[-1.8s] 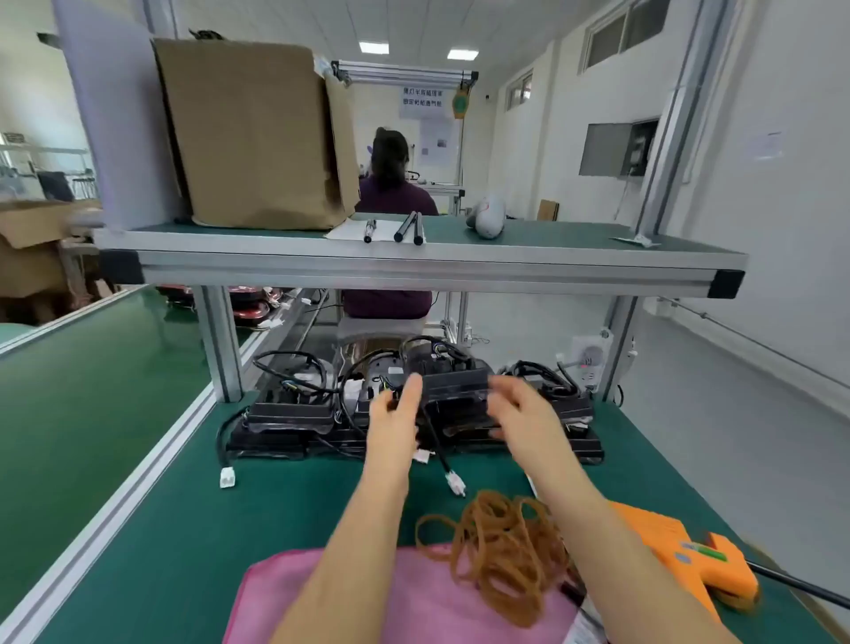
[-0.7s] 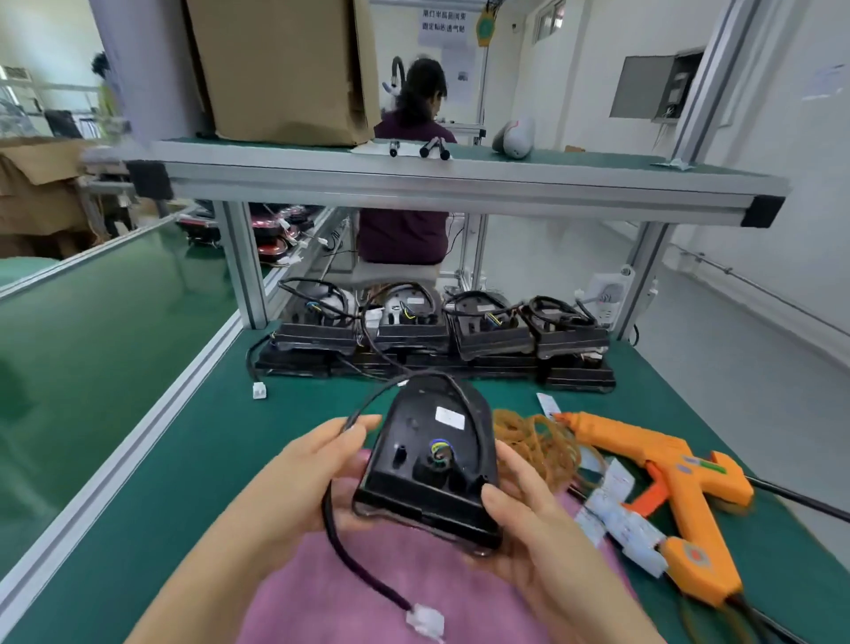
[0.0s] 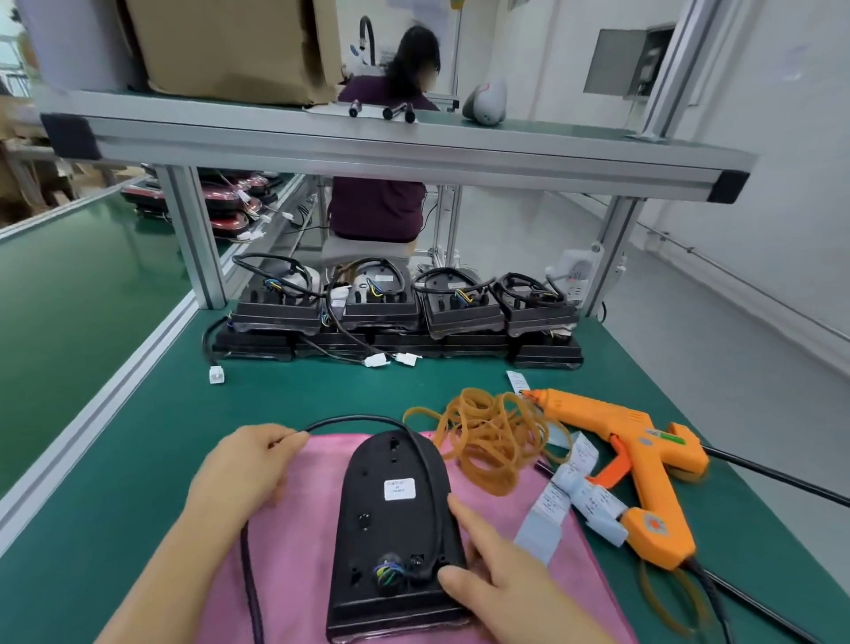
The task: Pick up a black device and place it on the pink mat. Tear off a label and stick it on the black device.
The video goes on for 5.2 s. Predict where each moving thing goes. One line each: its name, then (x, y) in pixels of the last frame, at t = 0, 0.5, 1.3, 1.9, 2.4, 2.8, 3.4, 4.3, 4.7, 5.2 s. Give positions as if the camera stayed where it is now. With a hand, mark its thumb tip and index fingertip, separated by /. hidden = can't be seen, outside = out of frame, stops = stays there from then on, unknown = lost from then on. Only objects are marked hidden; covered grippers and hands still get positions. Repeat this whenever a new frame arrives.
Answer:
black device with cable: (397, 534) (389, 518) stops
strip of white labels: (552, 505) (552, 505) (571, 530) (582, 577) (583, 579) (588, 581) (555, 514) stops
small white label: hidden hidden hidden hidden hidden hidden (569, 513) (388, 468) (383, 476) (382, 479)
left hand: (299, 433)/(301, 458) (326, 427)/(330, 418) (563, 558)/(549, 537) (575, 629)/(549, 619) (571, 639)/(548, 621) (578, 564)/(561, 588) (497, 508)/(483, 535) (406, 471)/(399, 478) (398, 470)/(385, 488) (391, 473)/(382, 490)
right hand: (431, 557)/(438, 477) (530, 589)/(516, 591) (553, 566)/(572, 592) (574, 606)/(612, 629) (584, 609)/(613, 634) (594, 610)/(618, 631) (524, 524)/(515, 555) (412, 479)/(412, 487) (410, 477)/(415, 486) (405, 474)/(424, 488)

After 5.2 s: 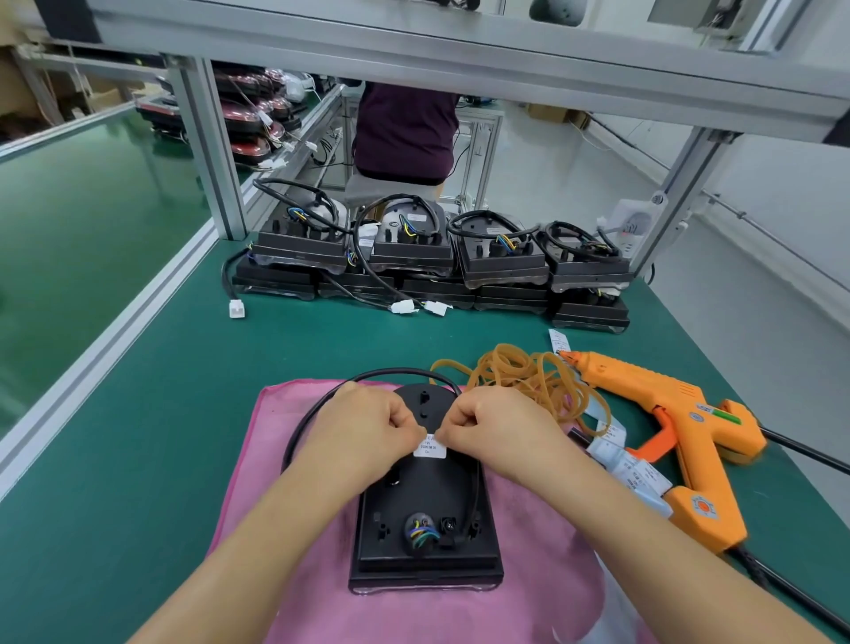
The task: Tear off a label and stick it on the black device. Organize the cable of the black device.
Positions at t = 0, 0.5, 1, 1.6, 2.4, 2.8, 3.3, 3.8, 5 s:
black device with cable: (426, 491) (426, 491) (426, 491) (430, 500) (452, 522) (462, 546) (465, 542) (464, 526) (409, 464)
small white label: (430, 445) (428, 446) (432, 451) (461, 480) stops
left hand: (419, 426)/(409, 443) (417, 421)/(410, 437) (430, 425)/(406, 419) (400, 438)/(357, 451) (381, 368)/(371, 399) (437, 355)/(433, 367) (414, 378)/(398, 391) (429, 386)/(412, 430) (388, 398)/(416, 404)
right hand: (434, 429)/(454, 446) (434, 426)/(440, 434) (445, 429)/(450, 419) (470, 468)/(488, 503) (484, 452)/(447, 431) (485, 465)/(450, 455) (488, 458)/(455, 457) (490, 430)/(452, 426) (471, 616)/(484, 515)

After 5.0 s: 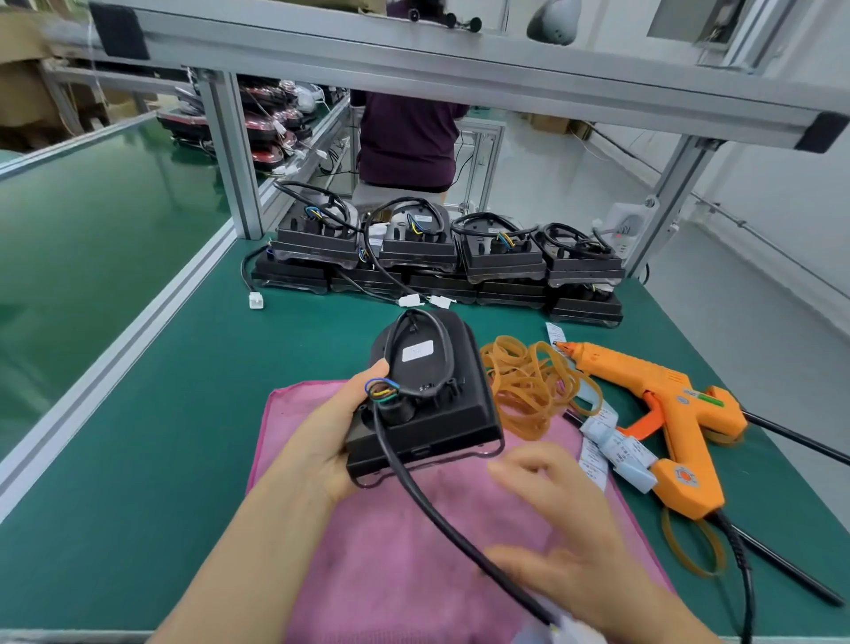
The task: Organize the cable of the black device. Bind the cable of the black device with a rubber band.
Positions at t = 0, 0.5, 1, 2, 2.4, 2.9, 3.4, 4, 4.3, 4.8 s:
black device with cable: (422, 392) (437, 398) (453, 426) (474, 485) (479, 493) (468, 495) (476, 496) (474, 518) (484, 492) (490, 459)
left hand: (399, 370)/(423, 377) (410, 385)/(406, 351) (434, 423)/(417, 365) (433, 361)/(438, 382) (511, 380)/(488, 387) (473, 363)/(458, 368) (462, 382)/(448, 386) (507, 434)/(486, 442) (443, 379)/(410, 406) (409, 377)/(394, 401)
right hand: (472, 543)/(483, 457) (534, 412)/(515, 408) (499, 400)/(499, 364) (505, 457)/(476, 454) (502, 458)/(482, 466) (487, 460)/(471, 396) (493, 464)/(462, 434) (479, 462)/(463, 454) (499, 450)/(481, 428) (507, 424)/(499, 413)

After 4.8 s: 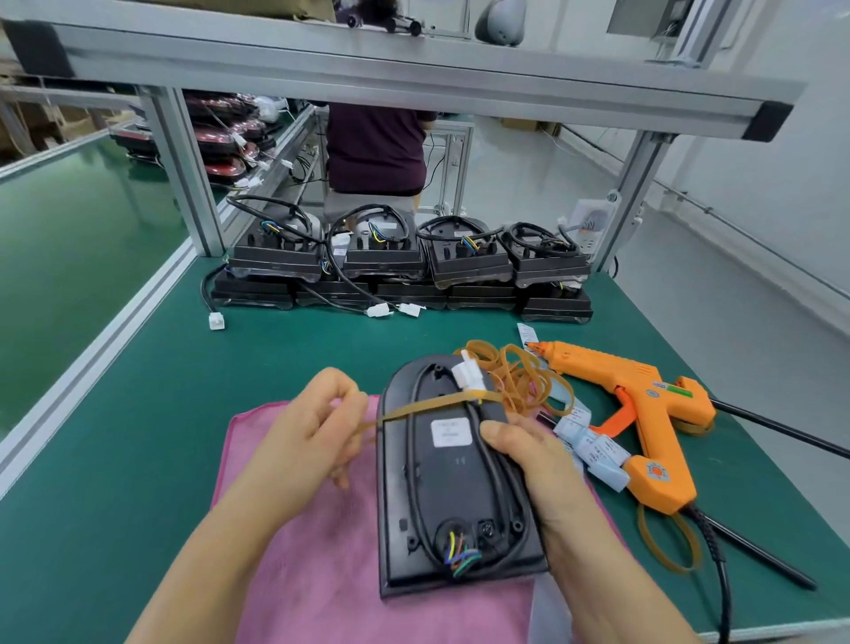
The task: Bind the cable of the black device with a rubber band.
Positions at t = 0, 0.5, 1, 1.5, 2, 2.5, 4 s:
black device with cable: (456, 474) (444, 476) (445, 507) (444, 466) (439, 465) (439, 469) (421, 464)
tan rubber band: (436, 404) (456, 420) (495, 431) (451, 436) (444, 440) (437, 441) (444, 451)
left hand: (369, 395)/(353, 422) (431, 447)/(412, 457) (476, 456)/(469, 455) (447, 444)/(388, 363) (436, 442)/(378, 362) (433, 448)/(385, 369) (450, 389)/(416, 343)
right hand: (472, 436)/(465, 424) (448, 430)/(460, 410) (433, 441)/(452, 400) (463, 427)/(491, 381) (489, 415)/(498, 442) (475, 424)/(508, 461) (450, 445)/(486, 459)

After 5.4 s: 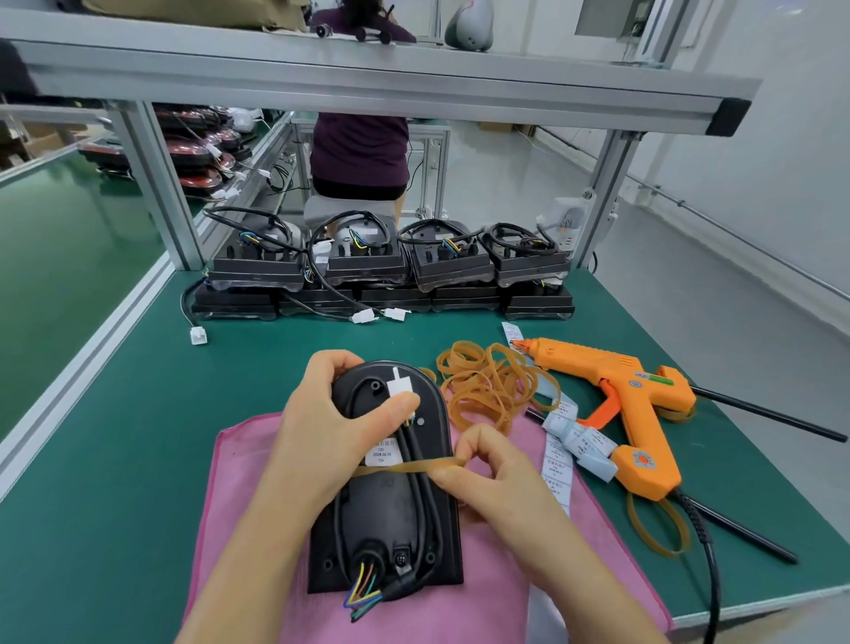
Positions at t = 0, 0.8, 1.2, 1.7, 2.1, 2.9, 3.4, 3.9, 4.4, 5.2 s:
black device with cable: (386, 478) (432, 452) (445, 444) (414, 447) (410, 551) (436, 519) (433, 526) (436, 517) (468, 487) (464, 483)
tan rubber band: (409, 466) (438, 492) stops
tan rubber band: hidden hidden (408, 379) (408, 379) (408, 379) (420, 365) (426, 379) (433, 398) (428, 396) (458, 430)
left hand: (412, 407)/(371, 370) (390, 413)/(412, 407) (319, 398)/(398, 406) (350, 379)/(364, 368) (418, 445)/(440, 419) (409, 360)/(406, 360) (413, 406)/(417, 409) (406, 390)/(405, 388) (368, 446)/(353, 433) (400, 437)/(407, 437)
right hand: (431, 474)/(456, 472) (462, 423)/(428, 419) (488, 426)/(452, 408) (402, 558)/(424, 473) (483, 495)/(448, 494) (445, 468)/(425, 455) (439, 464)/(411, 430) (449, 459)/(435, 457) (492, 434)/(470, 423) (488, 425)/(469, 428)

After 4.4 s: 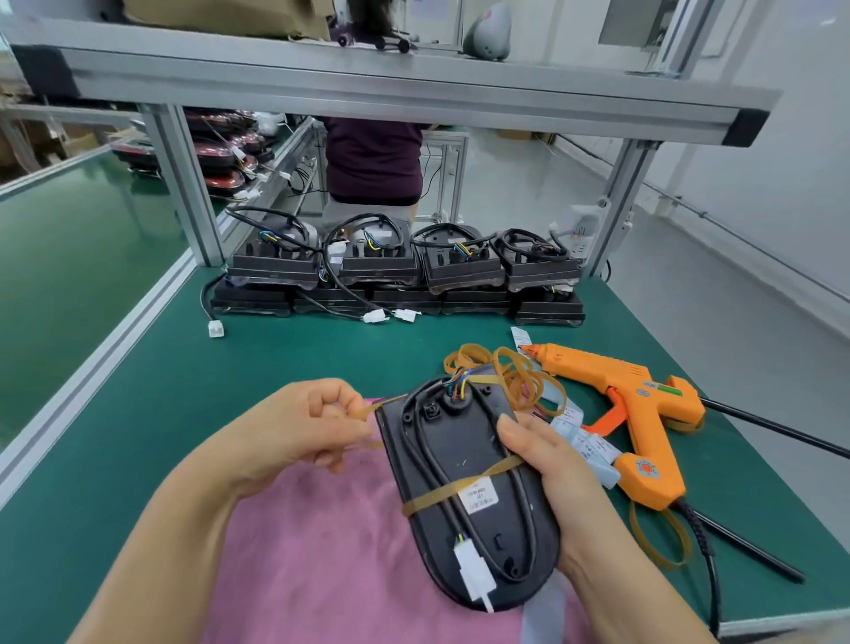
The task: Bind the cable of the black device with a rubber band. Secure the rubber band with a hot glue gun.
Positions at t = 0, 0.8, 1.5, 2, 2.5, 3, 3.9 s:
black device with cable: (467, 485) (465, 481) (445, 471) (431, 481) (434, 491) (421, 510) (418, 499)
tan rubber band: (432, 393) (459, 427) (439, 414) (429, 424) (431, 434) (420, 439) (420, 439)
orange hot glue gun: (636, 396) (636, 396) (636, 396) (636, 396) (636, 396) (636, 396) (661, 374)
left hand: (371, 438)/(358, 426) (402, 432)/(409, 432) (378, 446)/(371, 437) (401, 447)/(420, 426) (407, 455)/(415, 431) (406, 467)/(415, 453) (408, 459)/(416, 449)
right hand: (493, 433)/(473, 422) (490, 425)/(471, 428) (478, 427)/(470, 408) (442, 450)/(482, 393) (450, 459)/(487, 423) (547, 435)/(549, 422) (660, 372)/(645, 399)

